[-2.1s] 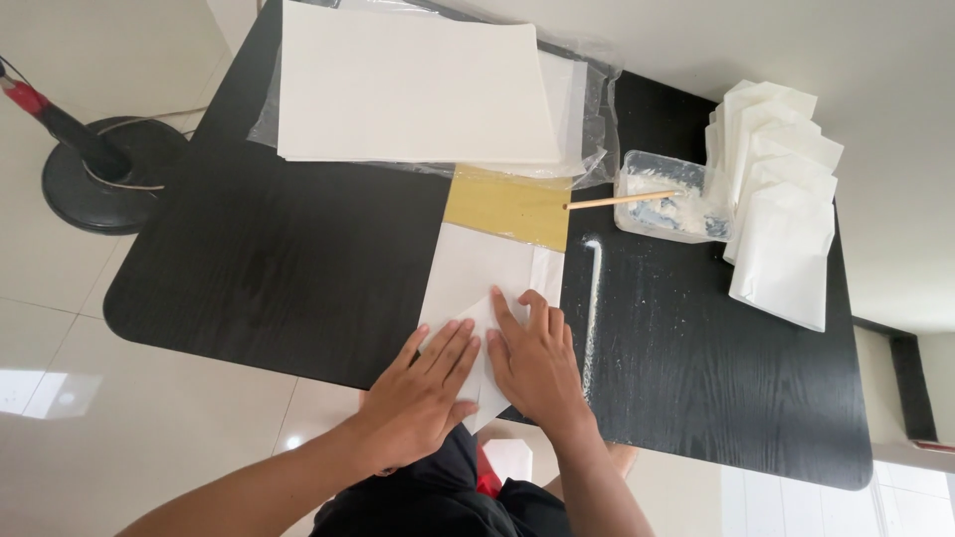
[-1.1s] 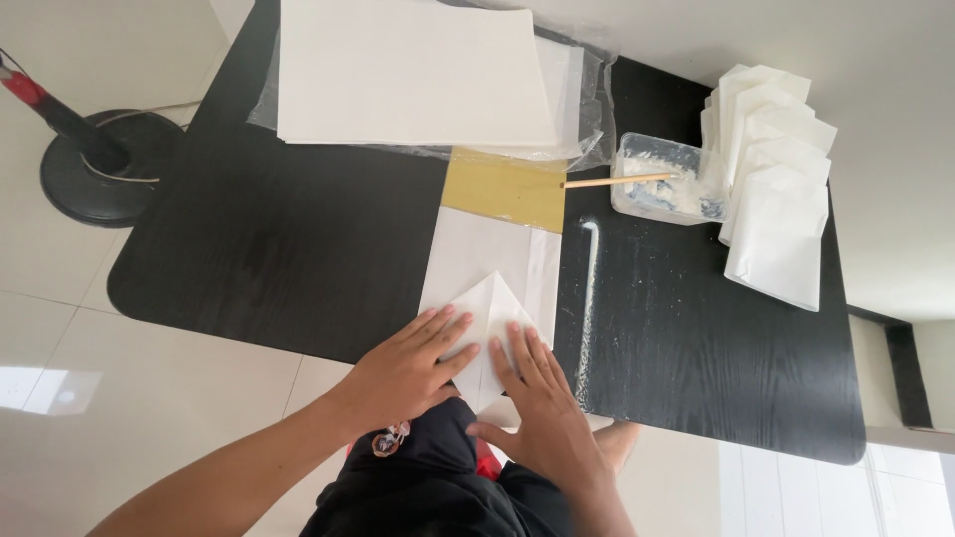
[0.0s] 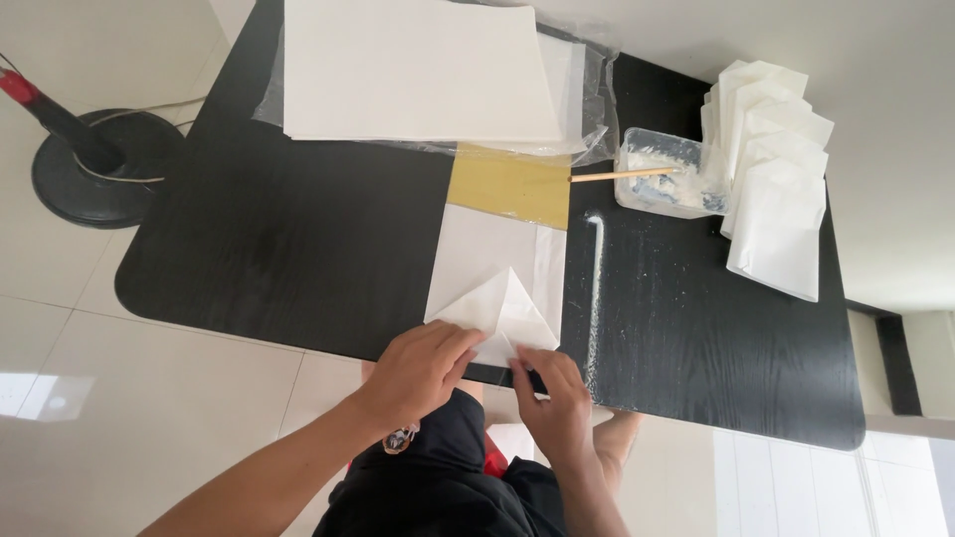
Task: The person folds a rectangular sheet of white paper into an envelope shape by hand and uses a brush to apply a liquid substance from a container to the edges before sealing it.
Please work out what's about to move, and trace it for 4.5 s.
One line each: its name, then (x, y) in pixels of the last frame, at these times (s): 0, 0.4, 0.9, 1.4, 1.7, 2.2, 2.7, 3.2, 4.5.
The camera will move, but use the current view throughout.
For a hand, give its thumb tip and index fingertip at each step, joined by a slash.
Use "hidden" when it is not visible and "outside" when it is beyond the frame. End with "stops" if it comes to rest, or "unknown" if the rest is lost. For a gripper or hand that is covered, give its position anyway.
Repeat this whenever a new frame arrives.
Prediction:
folded white paper envelope: (497, 289) (503, 288) (508, 284) (509, 283) (506, 282) (503, 270) (494, 263) (492, 279) (496, 300)
wooden-handled brush: (624, 175) (624, 175) (624, 175) (624, 175) (624, 175) (624, 175) (624, 175) (624, 175) (792, 174)
left hand: (470, 352)/(482, 339) (496, 328)/(487, 299) (481, 297)/(477, 274) (482, 304)/(482, 316) (477, 331)/(495, 328) (498, 333)/(486, 333) (480, 304)/(479, 296) (483, 313)/(468, 302) (484, 323)/(469, 302)
right hand: (516, 364)/(518, 354) (512, 337)/(536, 320) (535, 308)/(540, 287) (532, 322)/(521, 308) (532, 352)/(506, 332) (500, 333)/(503, 311) (496, 306)/(507, 283) (589, 191)/(609, 152) (779, 173)/(767, 173)

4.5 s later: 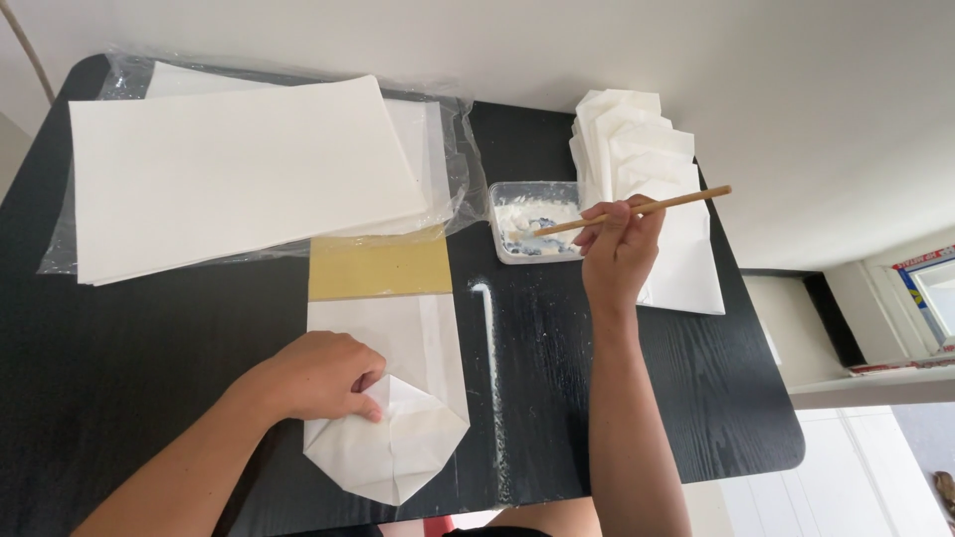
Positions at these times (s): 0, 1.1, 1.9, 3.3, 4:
folded white paper envelope: (386, 388) (402, 365) stops
wooden-handled brush: (627, 212) (571, 249) (471, 314) (493, 283) (478, 305)
left hand: (377, 418)/(356, 399) (387, 392)/(363, 383) (382, 389)/(369, 380) (379, 391)/(368, 386) (381, 376)/(370, 380)
right hand: (628, 204)/(620, 203) (613, 229)/(590, 219) (456, 335)/(444, 330) (458, 307)/(465, 301) (443, 328)/(446, 320)

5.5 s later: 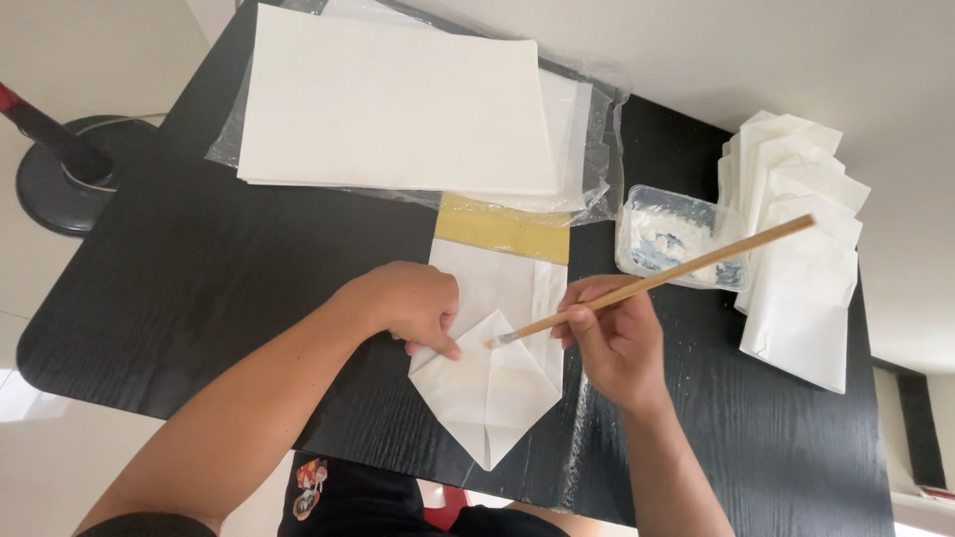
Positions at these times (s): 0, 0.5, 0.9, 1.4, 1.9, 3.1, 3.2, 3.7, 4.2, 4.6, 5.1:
wooden-handled brush: (651, 282) (664, 283) (631, 282) (622, 292) (658, 287) (646, 287) (633, 286) (674, 278) (683, 281) (706, 284) (681, 280)
right hand: (579, 307)/(583, 301) (589, 293)/(594, 293) (561, 299)/(569, 295) (571, 303)/(574, 293) (592, 297)/(594, 288) (592, 302)/(590, 291) (580, 307)/(577, 295) (615, 295)/(611, 282) (614, 298)/(610, 283) (624, 298)/(626, 283) (612, 305)/(609, 287)

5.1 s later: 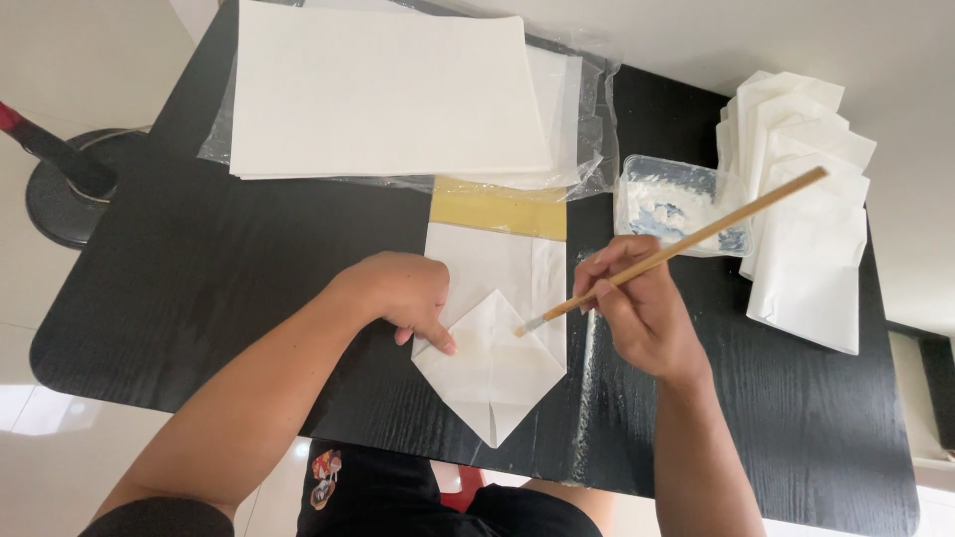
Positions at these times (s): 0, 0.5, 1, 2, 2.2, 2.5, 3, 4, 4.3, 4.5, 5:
wooden-handled brush: (671, 251) (661, 257) (655, 268) (654, 267) (637, 273) (692, 267) (674, 257) (644, 255) (628, 249) (650, 251) (635, 258)
right hand: (604, 282)/(599, 263) (597, 285)/(591, 270) (588, 305)/(579, 289) (585, 297)/(576, 283) (570, 290)/(563, 283) (606, 283)/(598, 266) (600, 272)/(595, 260) (576, 276)/(571, 259) (571, 277)/(564, 264) (582, 268)/(579, 254) (567, 279)/(570, 264)

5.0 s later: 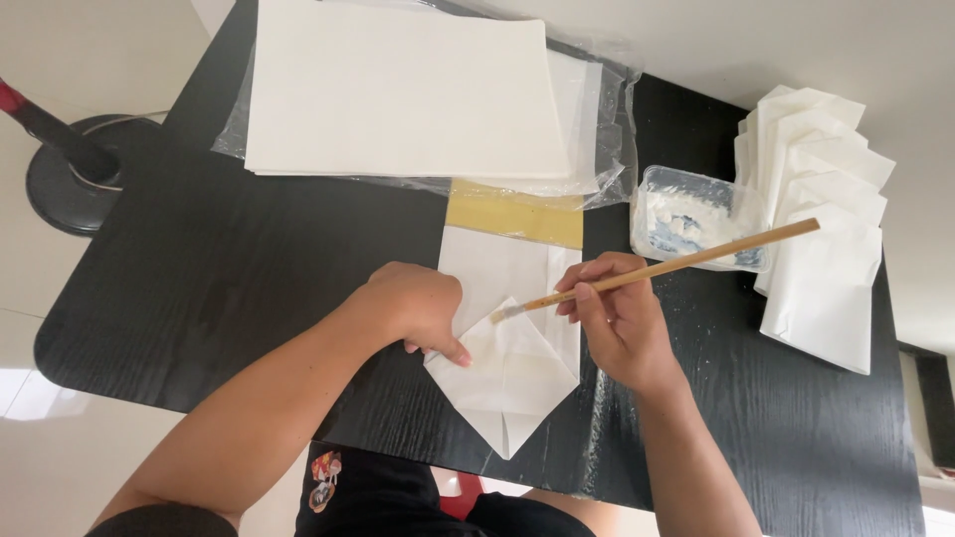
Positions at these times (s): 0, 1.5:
wooden-handled brush: (655, 270) (755, 282)
left hand: (462, 362)/(421, 354) (471, 363)/(434, 337)
right hand: (584, 288)/(588, 273) (664, 271)/(667, 266)

